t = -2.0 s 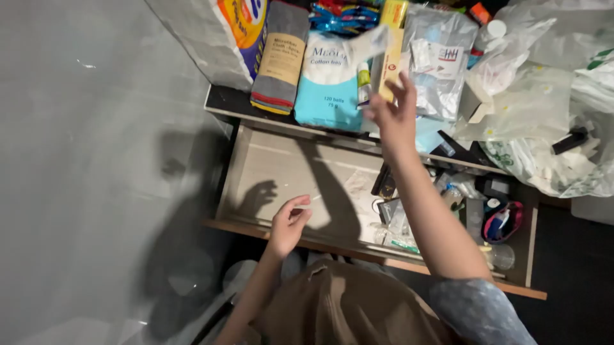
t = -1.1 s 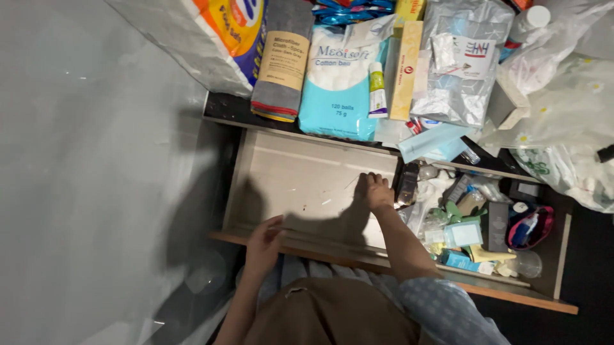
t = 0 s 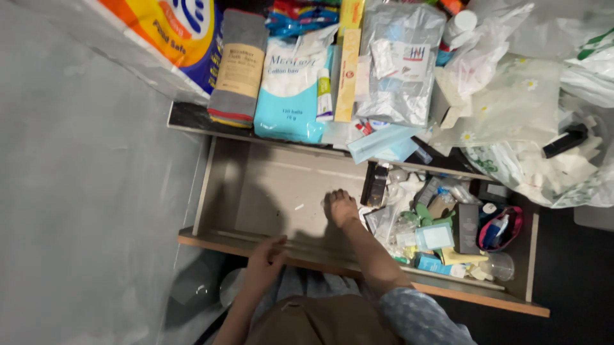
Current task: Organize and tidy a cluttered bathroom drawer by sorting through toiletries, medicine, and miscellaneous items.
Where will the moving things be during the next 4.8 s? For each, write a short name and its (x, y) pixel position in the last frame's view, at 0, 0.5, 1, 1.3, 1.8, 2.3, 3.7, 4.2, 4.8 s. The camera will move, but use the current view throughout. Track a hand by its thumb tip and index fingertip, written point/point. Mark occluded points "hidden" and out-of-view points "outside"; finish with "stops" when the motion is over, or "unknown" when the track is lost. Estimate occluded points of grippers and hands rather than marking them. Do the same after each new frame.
small clear plastic scrap: (334, 198) (434, 199) hidden hidden hidden hidden hidden hidden hidden
dark bottle with yellow tag: (376, 185) (376, 185) (376, 185) (376, 185) (386, 175) (372, 201) outside outside outside
left hand: (284, 253)/(284, 238) (339, 233)/(339, 218) (391, 241)/(390, 224) (362, 236)/(362, 220) (326, 245)/(326, 232) (354, 229)/(344, 208) (249, 176)/(245, 162) (284, 187)/(284, 172) (370, 203)/(364, 182)
right hand: (334, 205)/(333, 195) (424, 211)/(433, 195) (586, 160)/(577, 157) (479, 195)/(516, 179) (384, 200)/(371, 185) (371, 212)/(375, 187) outside (327, 99)/(320, 70) (472, 235)/(493, 207)

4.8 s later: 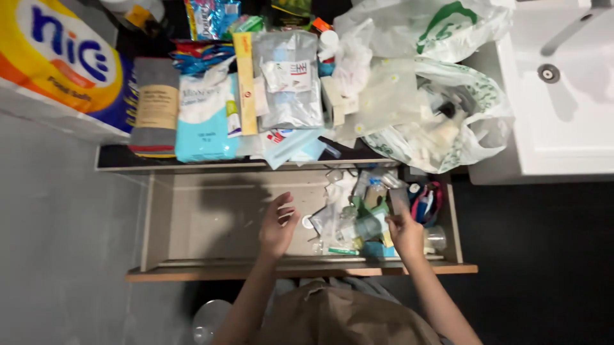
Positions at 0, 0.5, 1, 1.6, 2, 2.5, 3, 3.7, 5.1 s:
clear packet with white contents: (326, 222) (326, 222) (297, 224) (258, 80) (261, 84) stops
dark grey Fairmont box: (316, 221) (316, 221) (316, 221) (316, 221) (316, 221) (313, 231) (299, 233) (319, 234) (285, 264)
left hand: (297, 214)/(288, 196) (284, 233)/(277, 218) (273, 243)/(267, 230) (261, 240)/(257, 229) (265, 251)/(262, 240) (266, 257)/(263, 246) (299, 241)/(287, 219) (293, 236)/(318, 221) (314, 283)/(299, 229)
right hand: (394, 223)/(403, 194) (338, 213)/(342, 208) (320, 226)/(319, 220) (285, 121)/(290, 94) (328, 234)/(317, 211) (328, 234)/(317, 215) (320, 234)/(306, 225) (338, 227)/(335, 207) (317, 261)/(302, 253)

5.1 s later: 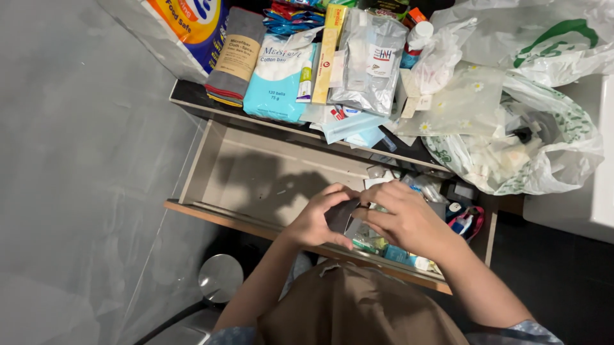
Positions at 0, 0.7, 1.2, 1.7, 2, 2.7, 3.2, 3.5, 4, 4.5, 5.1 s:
dark grey Fairmont box: (342, 216) (344, 217) (345, 214) (339, 211) (344, 188) (358, 57) stops
white tape roll: (336, 209) (336, 209) (336, 209) (336, 209) (336, 209) (336, 209) (334, 212) (336, 215) (373, 115) (391, 79) (391, 79)
left hand: (351, 251)/(352, 197) (356, 259)/(364, 199) (356, 253)/(361, 186) (354, 226)/(355, 199) (325, 199)/(332, 179) (298, 213)/(300, 201) (286, 216)/(285, 205) (284, 212)/(284, 199) (294, 204)/(295, 191) (291, 214)/(292, 205) (288, 220)/(287, 208)
right hand: (366, 226)/(358, 212) (368, 227)/(375, 222) (371, 221)/(363, 209) (355, 216)/(346, 199) (362, 185)/(358, 171) (361, 156)/(365, 147) (335, 218)/(332, 205) (337, 219)/(336, 210) (384, 120)/(387, 117) (347, 204)/(351, 191) (353, 210)/(361, 194)

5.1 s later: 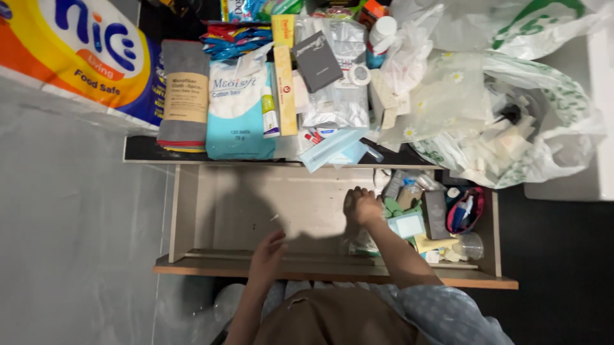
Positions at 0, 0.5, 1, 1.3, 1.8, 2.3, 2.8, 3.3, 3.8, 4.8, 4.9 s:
small clear plastic wrapper: (361, 195) (382, 212) hidden hidden hidden hidden hidden hidden hidden hidden hidden
white sachet with blue logo: (368, 194) (368, 194) (368, 194) (370, 206) (363, 204) (354, 210) (339, 216) (322, 208) (305, 119) (265, 103) (265, 103)
left hand: (285, 246)/(281, 231) (327, 241)/(325, 225) (338, 244)/(336, 228) (326, 248)/(324, 233) (301, 256)/(295, 241) (343, 234)/(340, 223) (326, 239)/(327, 240) (309, 234)/(312, 230) (277, 215)/(277, 206) (277, 216)/(277, 201) (293, 220)/(295, 204)
right hand: (351, 208)/(355, 189) (397, 210)/(374, 199) (492, 146)/(484, 140) (376, 204)/(370, 201) (359, 205)/(357, 198) (369, 207)/(369, 205) (340, 242)/(344, 214) (321, 237)/(327, 197) (299, 143)/(303, 120) (440, 238)/(473, 232) (445, 247)/(480, 243)

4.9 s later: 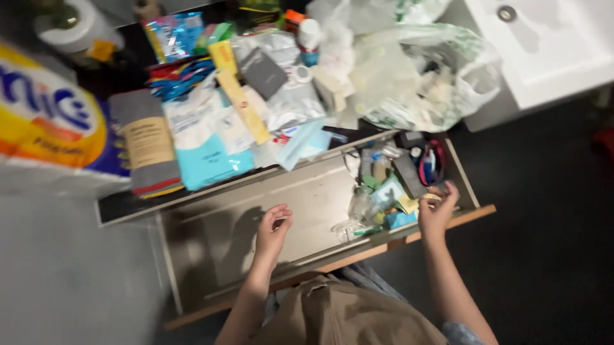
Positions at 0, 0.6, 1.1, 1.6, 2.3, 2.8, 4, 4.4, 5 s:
light blue flat packet: (388, 193) (388, 193) (389, 188) (358, 144) (305, 80) stops
long slim white packet: hidden hidden hidden (390, 194) (375, 193) (368, 192) (317, 91) stops
clear packet with brown item: hidden hidden hidden hidden hidden hidden hidden (369, 210) (347, 157)
left hand: (290, 219)/(287, 206) (324, 225)/(316, 214) (327, 233)/(318, 223) (329, 226)/(320, 216) (320, 238)/(311, 229) (322, 237)/(313, 228) (318, 243)/(309, 235) (315, 246)/(306, 237) (329, 234)/(321, 226)
right hand: (425, 196)/(449, 180) (406, 185)/(401, 175) (401, 191)/(392, 181) (370, 142)/(363, 126) (377, 188)/(375, 184) (384, 194)/(381, 192) (365, 195)/(361, 194) (372, 205)/(365, 200) (352, 163)/(338, 141)

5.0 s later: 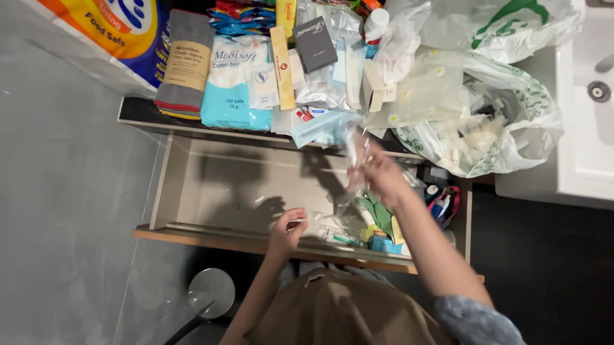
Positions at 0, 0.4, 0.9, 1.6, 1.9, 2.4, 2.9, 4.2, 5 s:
clear packet with brown item: (356, 158) (351, 50) (354, 59) stops
crumpled clear plastic bag: (347, 203) (347, 203) (333, 197) (484, 104) (478, 100) (478, 124) stops
green toothbrush in clear wrapper: (343, 239) (343, 239) (343, 239) (343, 239) (343, 239) (343, 239) (324, 220) (337, 62) (337, 62)
left hand: (307, 223)/(304, 211) (287, 228)/(284, 217) (287, 230)/(284, 218) (296, 227)/(294, 215) (293, 227)/(291, 216) (293, 231)/(291, 222) (287, 237)/(284, 226) stops
right hand: (359, 167)/(358, 139) (357, 93)/(378, 67) (354, 199)/(346, 193) (485, 119)/(482, 103) (469, 105)/(474, 95) (358, 207)/(352, 196) (337, 238)/(339, 227) (386, 222)/(384, 211) (380, 218)/(379, 210)

